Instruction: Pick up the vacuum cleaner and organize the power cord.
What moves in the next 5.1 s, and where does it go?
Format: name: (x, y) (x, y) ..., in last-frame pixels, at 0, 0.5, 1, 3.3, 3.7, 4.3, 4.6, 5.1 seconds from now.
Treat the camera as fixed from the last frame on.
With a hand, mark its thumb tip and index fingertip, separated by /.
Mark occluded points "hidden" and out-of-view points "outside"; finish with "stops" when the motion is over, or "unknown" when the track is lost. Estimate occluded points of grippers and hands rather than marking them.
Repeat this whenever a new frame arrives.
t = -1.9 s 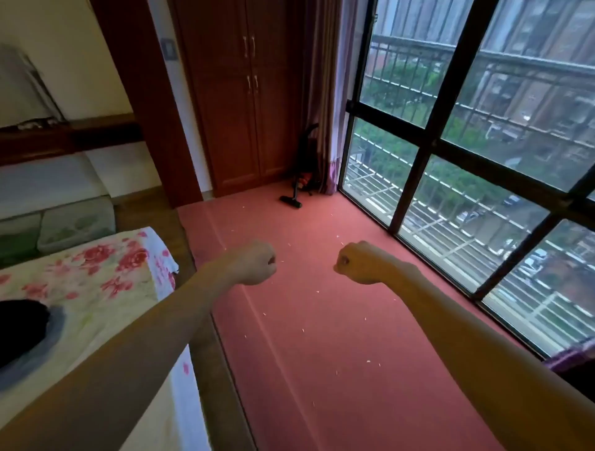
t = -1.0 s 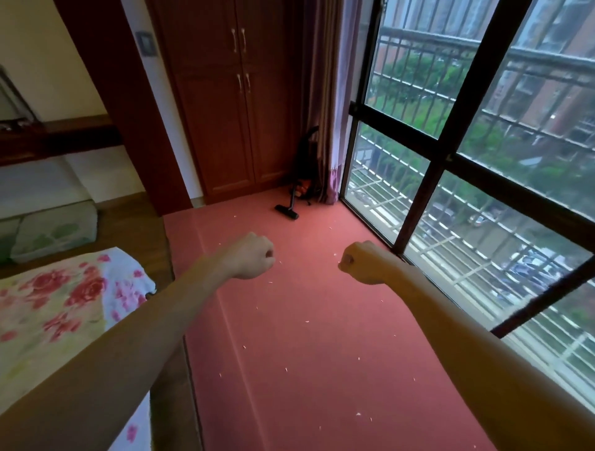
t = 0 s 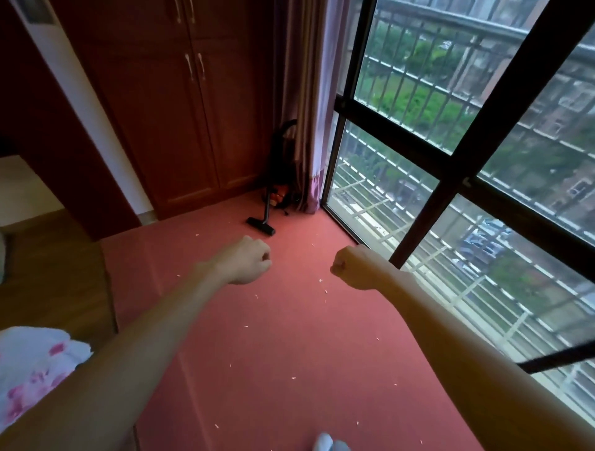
black power cord with plug: hidden hidden hidden (284, 196) (284, 196) (284, 196) (286, 201) (279, 182)
left hand: (268, 260)/(265, 265) (287, 183)/(285, 191) (287, 139)/(286, 146) unknown
right hand: (333, 266)/(344, 273) (328, 187)/(334, 193) (322, 142)/(325, 147) (279, 117)/(282, 121) (287, 152)/(290, 154) (290, 193)/(286, 192) (290, 202)/(291, 202) (282, 184)/(286, 185)

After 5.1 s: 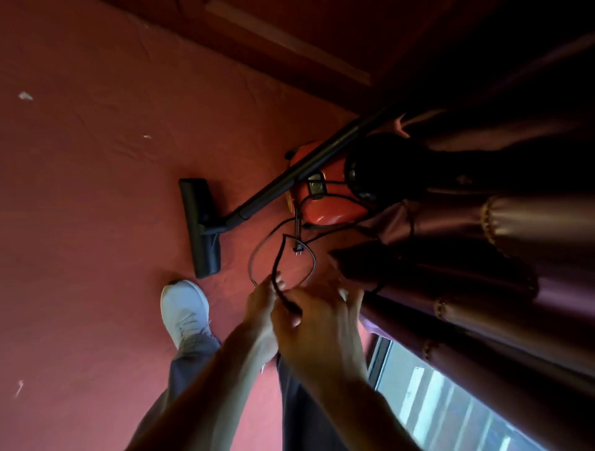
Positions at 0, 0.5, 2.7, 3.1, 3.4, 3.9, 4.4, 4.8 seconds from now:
red and black canister vacuum cleaner: (342, 181) (342, 181) (342, 181) (342, 181) (342, 181) (342, 181) (342, 181) (327, 189)
black power cord with plug: (290, 265) (262, 267) (192, 287) (272, 314) (276, 299) (281, 278) (320, 260) (316, 241)
right hand: (280, 302)/(289, 321) (269, 260)/(302, 255) (238, 231)/(246, 261) (294, 243)/(301, 267) unknown

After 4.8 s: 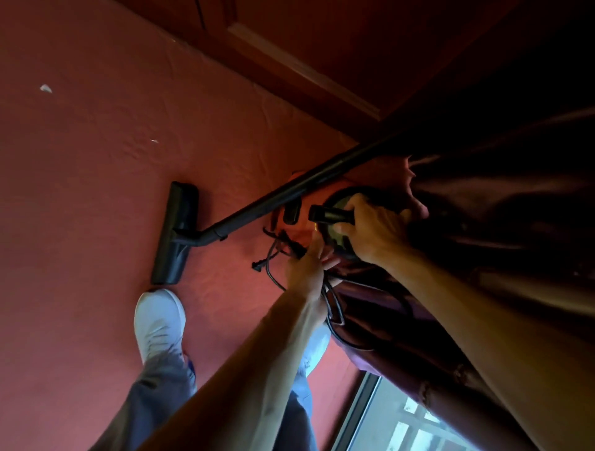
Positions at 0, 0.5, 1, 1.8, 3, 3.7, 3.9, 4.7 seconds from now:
red and black canister vacuum cleaner: (325, 216) (309, 219) (284, 221) outside hidden hidden hidden hidden
black power cord with plug: (302, 270) (290, 243) (258, 248) outside hidden hidden hidden hidden
black suction tube with hose and floor nozzle: (279, 197) (275, 191) (249, 211) outside hidden hidden hidden hidden
left hand: (323, 233)/(332, 241) (332, 196)/(352, 207) (280, 203)/(306, 213) outside unknown
right hand: (338, 220)/(352, 208) (339, 160)/(323, 140) (311, 203)/(313, 173) unknown

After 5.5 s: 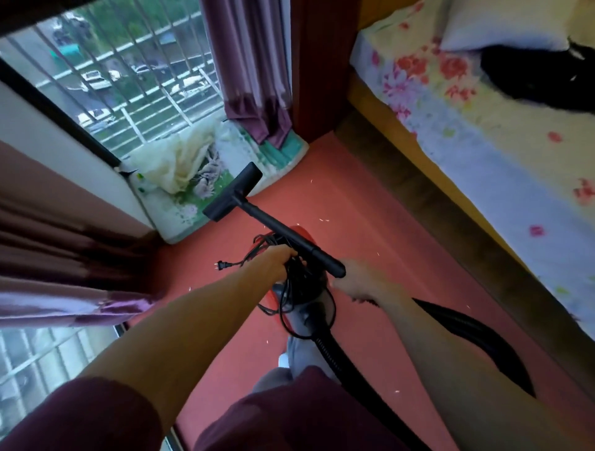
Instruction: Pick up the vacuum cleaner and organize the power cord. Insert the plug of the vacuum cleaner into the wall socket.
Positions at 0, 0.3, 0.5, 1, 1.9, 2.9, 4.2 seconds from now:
red and black canister vacuum cleaner: (299, 281) (299, 251) (304, 234) (295, 207) (285, 227) (279, 226) (279, 226)
black power cord with plug: (274, 279) (279, 237) (286, 218) (286, 186) (272, 211) (243, 183) (238, 146)
black suction tube with hose and floor nozzle: (296, 240) (297, 221) (306, 211) (321, 203) (313, 224) (313, 234) (313, 234)
left hand: (295, 258)/(300, 257) (300, 222)/(304, 220) (301, 209)/(305, 208) (300, 191)/(302, 186) (278, 216)/(284, 216) (262, 188)/(269, 187) (243, 143)/(235, 156)
right hand: (334, 281)/(330, 275) (333, 241)/(326, 238) (337, 219)/(333, 214) (318, 196)/(321, 198) (285, 227)/(285, 227) (272, 219)/(269, 221) (265, 158)/(257, 172)

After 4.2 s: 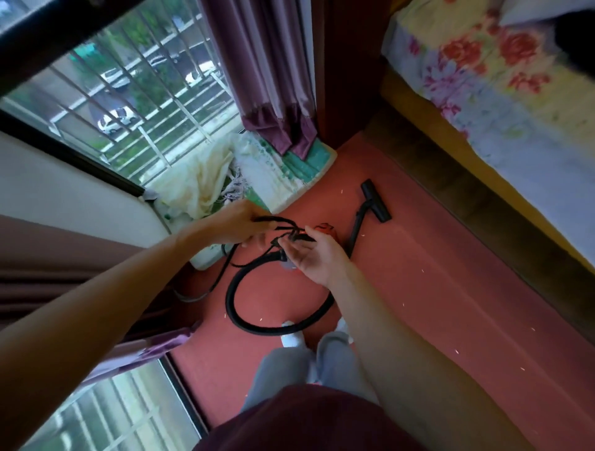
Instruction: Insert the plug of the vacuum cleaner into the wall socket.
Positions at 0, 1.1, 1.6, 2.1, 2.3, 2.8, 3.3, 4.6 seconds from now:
black power cord with plug: (270, 228) (385, 268) (499, 344) (511, 293) (467, 290) (531, 116) (549, 58) outside
left hand: (275, 224)/(267, 240) (336, 306)/(335, 305) (480, 308)/(473, 343) (450, 252)/(433, 282) (458, 138)/(479, 183) (529, 121)/(518, 158) (549, 52)/(546, 70) outside
right hand: (301, 228)/(292, 240) (393, 258)/(378, 253) (550, 289)/(505, 288) (572, 282)/(552, 289) (545, 287)/(535, 287) outside outside outside

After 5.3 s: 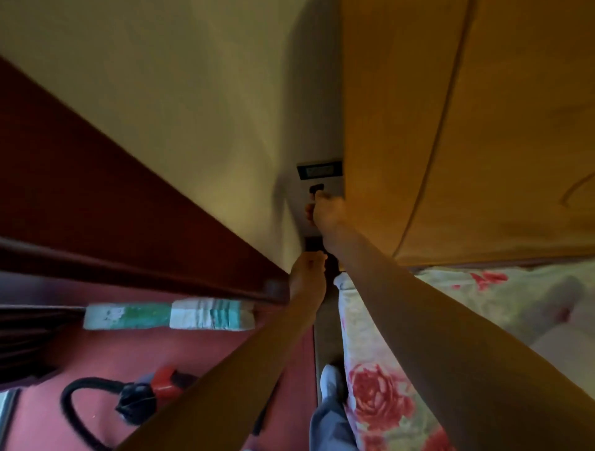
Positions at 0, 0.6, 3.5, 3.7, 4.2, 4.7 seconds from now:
black power cord with plug: (318, 228) (316, 233) (256, 371) stops
left hand: (321, 253)/(328, 260) (311, 238)/(312, 229) (302, 323)/(310, 316) (255, 388)/(263, 377) outside outside
right hand: (315, 195)/(303, 205) (309, 176)/(303, 187) (315, 302)/(315, 302) (301, 361)/(303, 356) outside outside

